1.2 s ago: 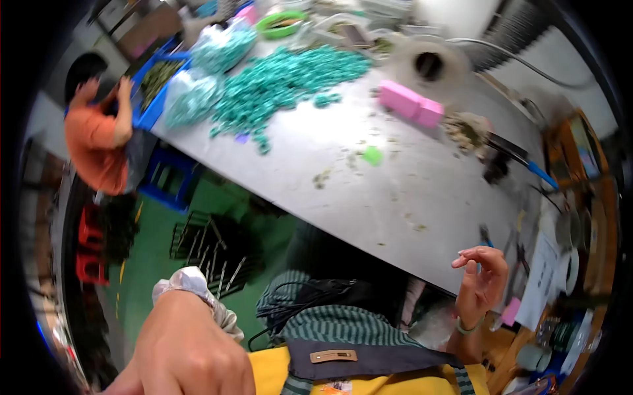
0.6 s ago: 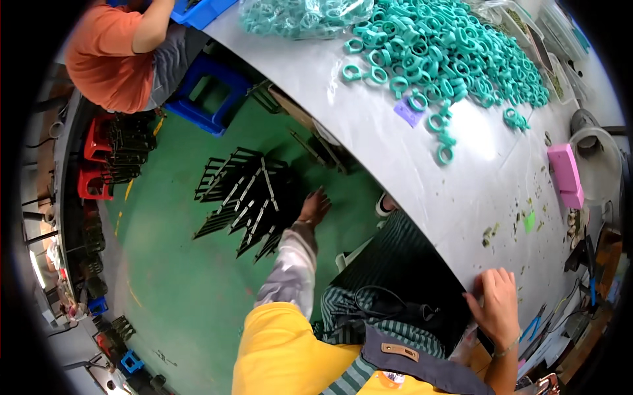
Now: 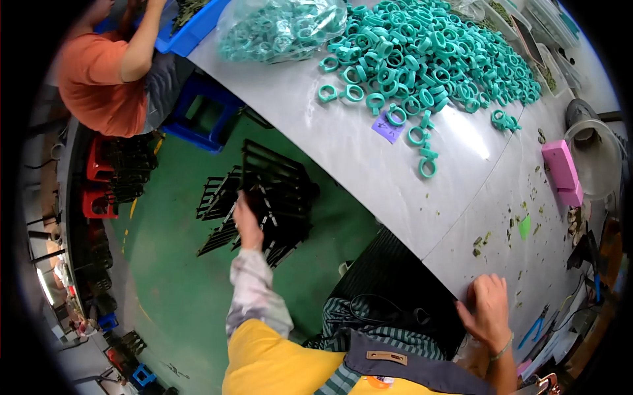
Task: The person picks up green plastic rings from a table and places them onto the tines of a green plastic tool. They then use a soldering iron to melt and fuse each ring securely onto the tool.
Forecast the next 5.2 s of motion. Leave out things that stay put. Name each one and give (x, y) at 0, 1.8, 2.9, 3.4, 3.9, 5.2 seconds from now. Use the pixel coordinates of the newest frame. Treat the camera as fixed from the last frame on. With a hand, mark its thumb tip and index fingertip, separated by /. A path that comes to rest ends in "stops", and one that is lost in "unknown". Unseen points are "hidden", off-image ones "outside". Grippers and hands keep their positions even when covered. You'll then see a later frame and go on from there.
olive green slotted plastic tool: (277, 188) (606, 255) (605, 256) (605, 255) (606, 256) (606, 260)
blue-handled soldering iron: (596, 275) (582, 311) (571, 294) (560, 296) (556, 298) (548, 305)
right hand: (463, 306)/(475, 297) (581, 337)/(581, 330) (557, 324)/(566, 322) (543, 328)/(553, 326) (541, 330)/(551, 327) (532, 338)/(545, 336)

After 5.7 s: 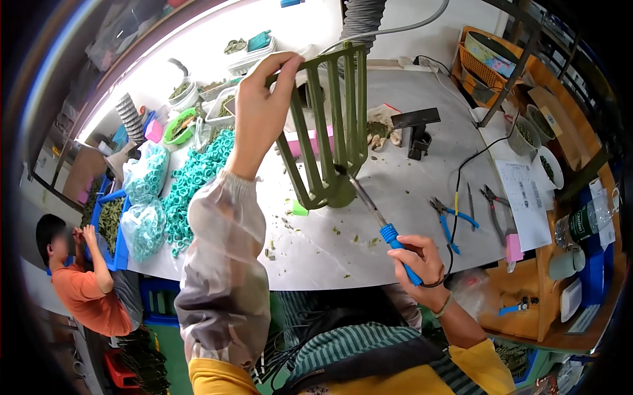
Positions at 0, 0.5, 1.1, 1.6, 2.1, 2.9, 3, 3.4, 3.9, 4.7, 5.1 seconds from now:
olive green slotted plastic tool: (324, 133) (335, 138) (335, 137) (333, 136) (331, 135) (280, 161) (278, 178) (309, 217) (350, 216) (346, 213) (346, 213)
blue-handled soldering iron: (385, 226) (361, 252) (343, 273) (357, 271) (363, 253) (412, 241) (416, 240) (433, 224) (451, 183) (431, 178) (429, 179)
left hand: (296, 64)/(297, 60) (285, 96)/(289, 84) (222, 139)/(225, 128) (219, 139)/(221, 131) (224, 147)/(221, 132) (233, 190)/(247, 190) (229, 197)/(244, 193) (257, 221)/(271, 221) (311, 204)/(321, 214) (260, 171)/(256, 162) (269, 141)/(262, 126)
right hand: (396, 264)/(391, 254) (374, 287)/(365, 279) (353, 309)/(346, 300) (368, 306)/(362, 296) (372, 287)/(367, 278) (414, 273)/(415, 266) (420, 271)/(421, 264) (444, 254)/(443, 247) (477, 207)/(470, 201) (463, 195)/(455, 191) (460, 194)/(453, 190)

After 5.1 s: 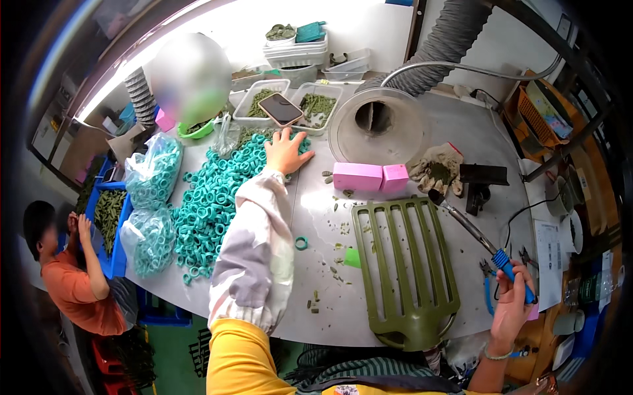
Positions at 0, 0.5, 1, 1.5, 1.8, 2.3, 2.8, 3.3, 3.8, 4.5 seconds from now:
blue-handled soldering iron: (496, 253) (488, 245) (481, 254) (447, 249) (431, 246) (426, 243) (438, 260) (445, 260) (453, 256) (438, 240)
teal plastic ring: hidden hidden hidden hidden hidden hidden hidden hidden (328, 202) (370, 206)
left hand: (311, 156)/(304, 136) (299, 189)/(302, 184) (321, 197)/(318, 198) (349, 218)/(350, 208) (354, 215)/(357, 201) (354, 215)/(357, 203) (304, 182)/(303, 168) (307, 187)/(315, 191) (331, 207)/(335, 198) (371, 213)/(375, 202)
right hand: (521, 276)/(515, 269) (515, 266)/(508, 260) (510, 271)/(502, 265) (481, 256)/(470, 253) (465, 251)/(453, 248) (461, 248)/(448, 246) (474, 260)/(462, 263) (483, 261)/(469, 262) (489, 259)/(476, 258) (469, 246)/(458, 244)

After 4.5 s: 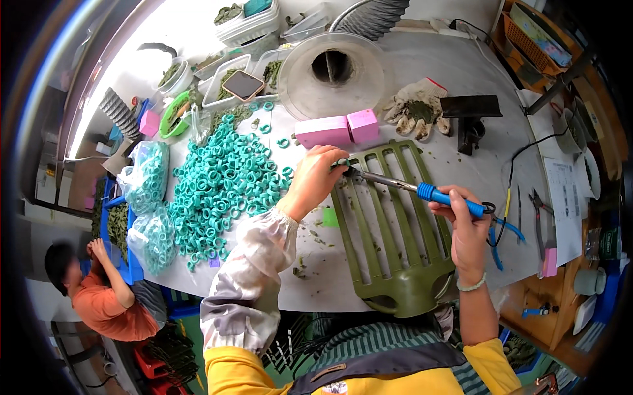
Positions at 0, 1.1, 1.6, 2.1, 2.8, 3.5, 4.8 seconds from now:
blue-handled soldering iron: (417, 189) (438, 210) (442, 193) (455, 198) (458, 210) (454, 184) (479, 202)
teal plastic ring: hidden hidden hidden hidden (305, 171) (384, 151) (377, 152)
left hand: (344, 169)/(346, 156) (289, 171)/(287, 165) (361, 164)/(362, 149) (358, 158)/(358, 147) (307, 176)/(301, 180) (379, 157)/(381, 143) (347, 168)/(350, 155)
right hand: (456, 193)/(443, 192) (484, 211)/(469, 212) (481, 197)/(469, 195) (495, 201)/(481, 202) (500, 213)/(485, 215) (489, 192)/(477, 191) (517, 210)/(503, 210)

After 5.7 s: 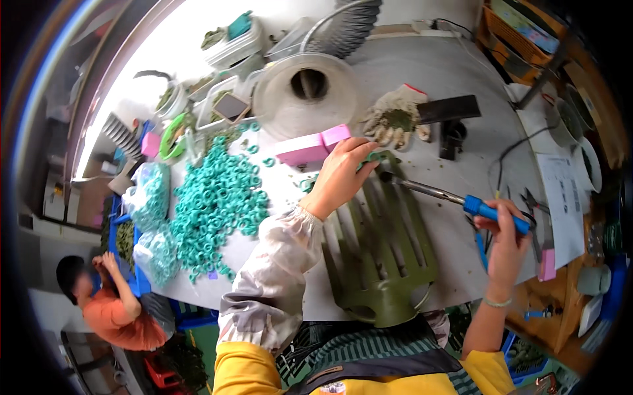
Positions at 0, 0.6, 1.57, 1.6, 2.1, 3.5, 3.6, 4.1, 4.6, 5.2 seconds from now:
blue-handled soldering iron: (465, 201) (461, 214) (460, 188) (461, 188) (472, 215) (436, 221) (436, 222) (413, 220) (389, 218) (392, 218)
teal plastic ring: hidden hidden hidden hidden hidden hidden hidden (266, 197) (298, 204) (304, 201)
left hand: (368, 163)/(370, 149) (264, 164)/(262, 160) (389, 160)/(396, 147) (389, 160)/(396, 147) (271, 206)/(251, 183) (245, 222)/(237, 215) (257, 214)/(252, 202) (269, 199)/(273, 189) (301, 211)/(304, 197) (303, 203)/(303, 189)
right hand: (502, 206)/(490, 207) (504, 216)/(489, 218) (494, 197)/(484, 196) (495, 198)/(485, 197) (514, 218)/(501, 219) (484, 220)/(471, 219) (484, 222)/(470, 220) unknown

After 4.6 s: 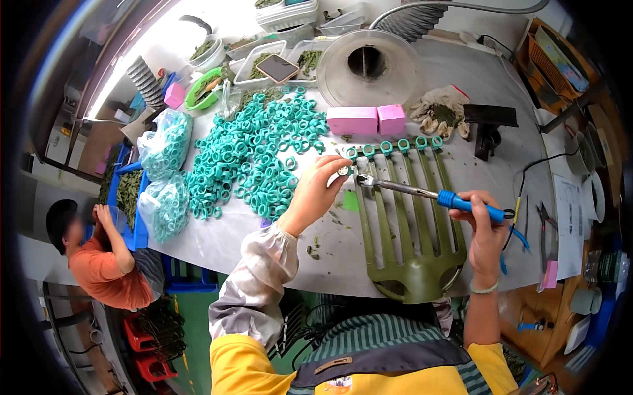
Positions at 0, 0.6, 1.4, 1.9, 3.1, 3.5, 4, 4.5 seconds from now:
blue-handled soldering iron: (438, 197) (442, 197) (439, 205) (448, 213) (448, 219) (443, 219) (448, 233) (452, 232)
left hand: (345, 178)/(351, 164) (347, 171)/(350, 157) (349, 191)/(354, 177) (349, 186)/(355, 173) (352, 206)/(355, 191) (356, 208)/(362, 194) (288, 178)/(283, 174) (297, 189)/(293, 186)
right hand: (478, 198)/(465, 198) (480, 198)/(468, 201) (478, 205)/(466, 207) (488, 210)/(475, 213) (489, 217)/(476, 220) (482, 217)/(471, 218) (490, 226)/(479, 229) (495, 227)/(483, 229)

